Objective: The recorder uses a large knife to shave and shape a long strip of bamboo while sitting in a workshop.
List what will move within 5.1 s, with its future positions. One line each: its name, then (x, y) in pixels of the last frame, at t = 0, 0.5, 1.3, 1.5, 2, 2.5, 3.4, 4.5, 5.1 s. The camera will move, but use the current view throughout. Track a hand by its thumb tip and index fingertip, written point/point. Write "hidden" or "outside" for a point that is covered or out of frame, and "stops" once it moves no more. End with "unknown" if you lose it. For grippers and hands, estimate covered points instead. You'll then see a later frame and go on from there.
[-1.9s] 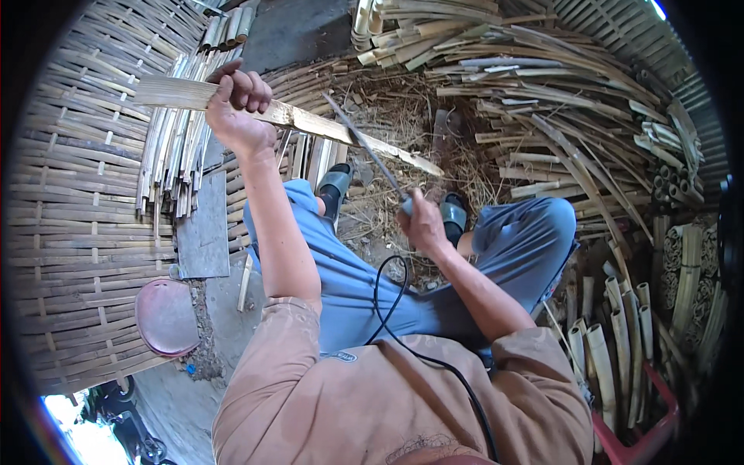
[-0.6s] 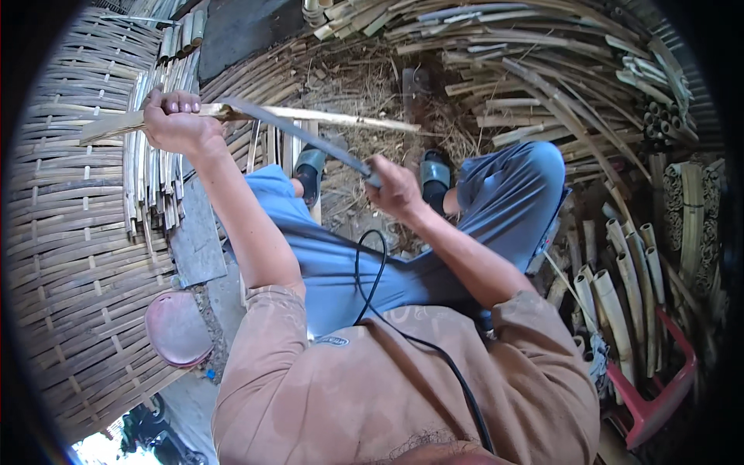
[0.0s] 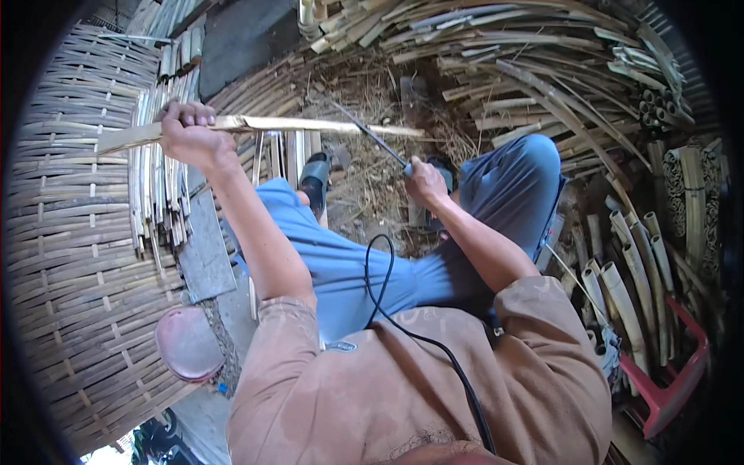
long flat bamboo strip: (263, 123) (267, 123) (271, 117) (270, 120) (267, 120) (247, 117) (250, 113) (260, 114) (255, 108)
large knife with blue handle: (374, 137) (399, 145) (358, 134) (403, 147) (422, 154) (425, 154) (400, 139) (409, 144) (414, 135)
left hand: (174, 103)/(180, 100) (178, 101)/(186, 103) (168, 112)/(176, 97) (165, 127)/(170, 101) (171, 136)/(174, 100) (169, 124)/(172, 96) (151, 117)/(148, 121) (152, 124)/(157, 111) (153, 113)/(167, 100)
right hand: (402, 180)/(408, 171) (410, 178)/(412, 170) (403, 179)/(406, 167) (414, 178)/(418, 172) (425, 183)/(429, 180) (422, 179)/(427, 176) (408, 173)/(416, 169) (410, 173)/(413, 163) (421, 170)/(421, 175)

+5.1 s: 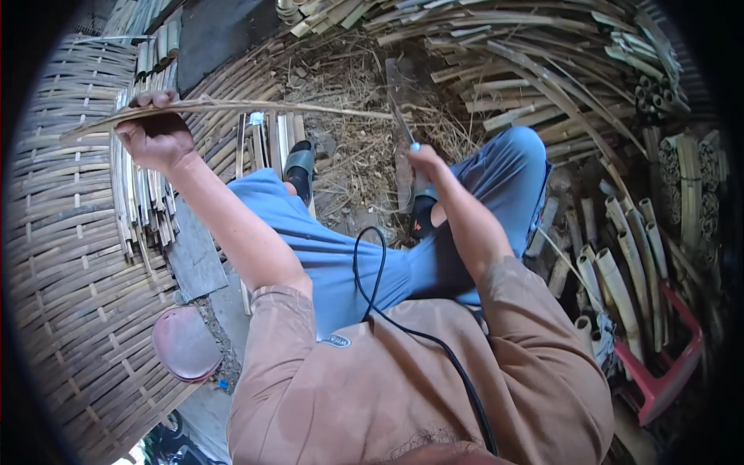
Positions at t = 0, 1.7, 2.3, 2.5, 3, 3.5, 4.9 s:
long flat bamboo strip: (228, 106) (227, 107) (226, 114) (226, 113) (225, 119) (238, 118) (225, 122)
large knife with blue handle: (401, 120) (403, 127) (391, 128) (348, 113) (402, 133) (414, 134) (318, 71)
left hand: (120, 126)/(133, 110) (104, 128)/(123, 113) (104, 138)/(119, 126) (104, 139)/(120, 126) (110, 129)/(130, 128) (147, 122)/(137, 130) (133, 131)/(121, 136)
right hand: (410, 156)/(410, 161) (405, 155)/(410, 154) (396, 152)/(400, 143) (394, 156)/(397, 147) (405, 161)/(409, 154) (419, 162)/(425, 162) (370, 136)/(373, 126)

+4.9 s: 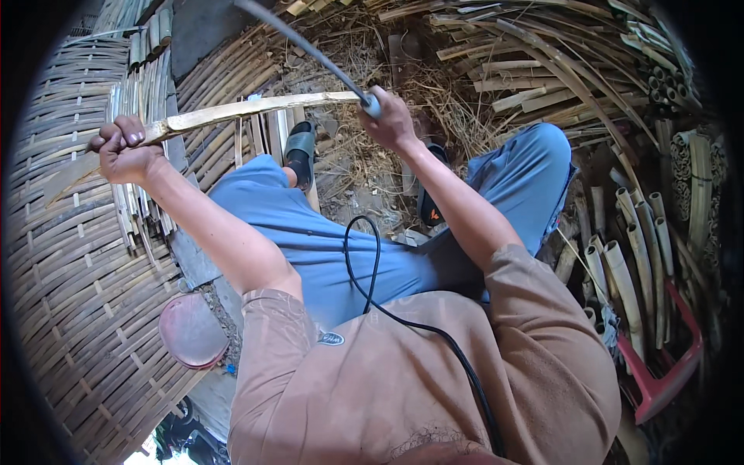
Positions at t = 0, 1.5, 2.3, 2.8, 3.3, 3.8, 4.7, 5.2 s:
large knife with blue handle: (314, 51) (343, 72) (404, 113) (376, 87) (378, 74) (371, 85) (410, 123) (419, 120)
left hand: (117, 136)/(105, 143) (116, 135)/(106, 141) (118, 133)/(110, 146) (119, 135)/(111, 150) (115, 132)/(114, 145) (114, 134)/(97, 155) (115, 134)/(101, 149) (110, 130)/(96, 149)
right hand: (372, 118)/(375, 108) (396, 135)/(396, 120) (409, 140)/(411, 138) (403, 138)/(405, 132) (406, 131)/(408, 125) (404, 138)/(408, 128) (415, 147)/(420, 151) (421, 151)/(428, 152)

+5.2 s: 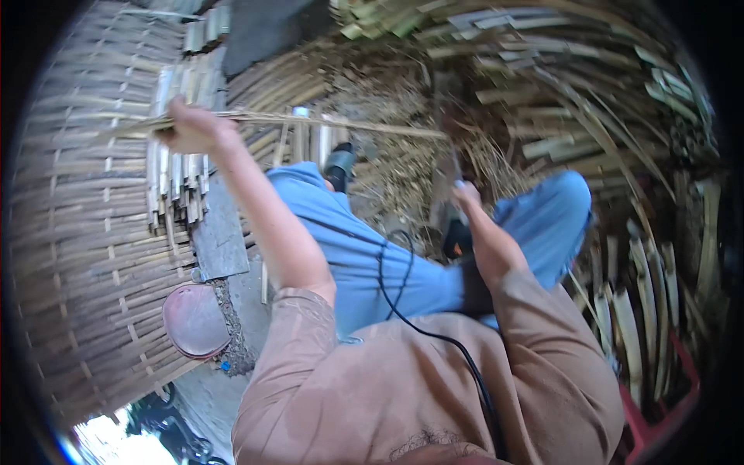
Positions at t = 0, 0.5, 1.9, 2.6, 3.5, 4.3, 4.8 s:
long flat bamboo strip: (274, 117) (274, 102) outside (308, 97) (282, 95) (279, 101) (283, 91)
large knife with blue handle: (453, 157) (410, 105) outside (447, 116) (406, 143) (437, 155) (417, 152)
left hand: (177, 98)/(156, 112) (188, 92)/(192, 73) (336, 44)/(326, 39) (231, 97)/(244, 93) (309, 72)/(320, 74) (321, 79)/(335, 89) (306, 67)/(323, 82)
right hand: (452, 186)/(458, 188) (420, 163)/(428, 151) (452, 23)/(475, 18) (436, 117)/(434, 129) (413, 182)/(422, 174) (432, 181)/(440, 176) (419, 182)/(428, 174)

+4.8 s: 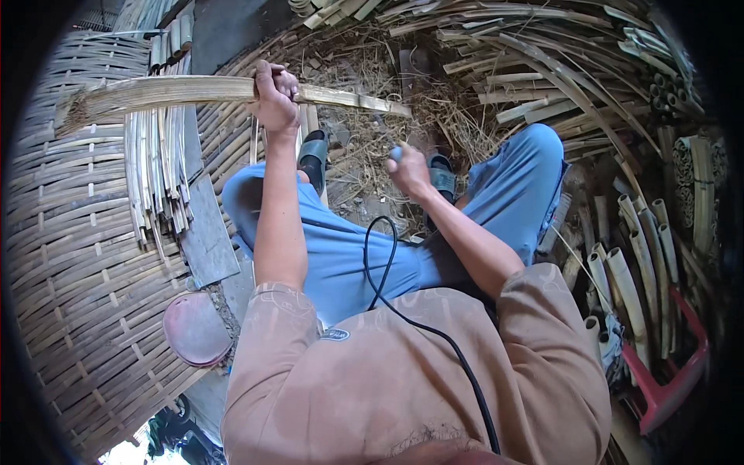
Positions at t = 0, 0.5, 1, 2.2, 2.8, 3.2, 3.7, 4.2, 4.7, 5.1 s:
long flat bamboo strip: (239, 90) (241, 83) (248, 73) (254, 77) (258, 70) (256, 61) (252, 42) (253, 63) (249, 79) (239, 81)
large knife with blue handle: (385, 130) (396, 125) (364, 102) (406, 113) (404, 114) (421, 111) (411, 105) (407, 130) (425, 145) (408, 169)
left hand: (258, 62)/(278, 74) (260, 56)/(278, 67) (264, 47)/(282, 59) (269, 51)/(286, 65) (271, 49)/(288, 59) (276, 43)/(292, 51) (284, 45)/(297, 52) (285, 55)/(285, 49) (269, 57)/(276, 58) (256, 61)/(263, 63)
right hand: (391, 160)/(399, 151) (396, 162)/(405, 163) (385, 158)/(392, 149) (412, 153)/(416, 155) (408, 151)/(413, 147) (418, 155)/(423, 155) (419, 143)/(425, 145) (402, 145)/(410, 138) (418, 167)/(424, 166) (394, 183)/(398, 191)

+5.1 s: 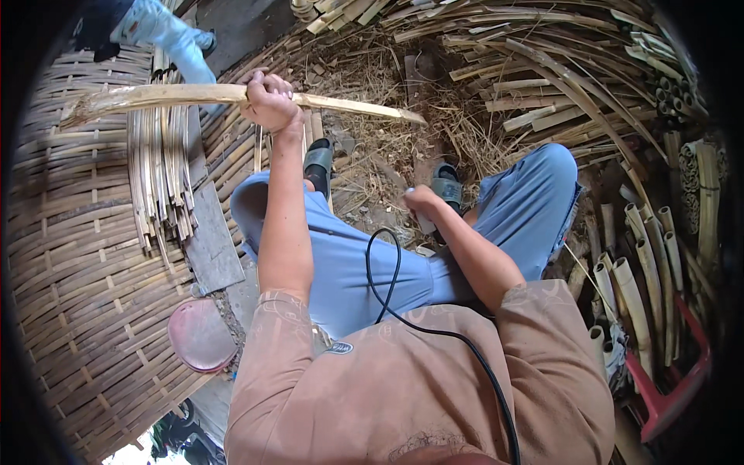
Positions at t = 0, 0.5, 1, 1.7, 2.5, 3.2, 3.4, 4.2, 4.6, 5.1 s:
long flat bamboo strip: (239, 94) (243, 97) (239, 107) (230, 101) (228, 108) (237, 109) (250, 77) (250, 70) (257, 75) (258, 83)
large knife with blue handle: (414, 180) (347, 111) (367, 117) (389, 132) (411, 140) (380, 119) (424, 128) (398, 105) (437, 138) (426, 134)
left hand: (257, 73)/(265, 75) (263, 76)/(276, 87) (251, 86)/(264, 88) (252, 82)/(259, 86) (241, 91)/(246, 92) (234, 87)/(238, 92) (247, 71)/(250, 72) (271, 66)/(258, 63) (274, 70)/(272, 67) (284, 66)/(284, 75)
right hand: (400, 195)/(404, 202) (384, 164)/(389, 153) (403, 166)/(407, 159) (404, 166)/(410, 160) (410, 166)/(416, 163) (397, 169)/(405, 162) (421, 165)/(427, 165) (412, 146)/(419, 141) (433, 165)/(443, 167) (428, 160)/(435, 160)

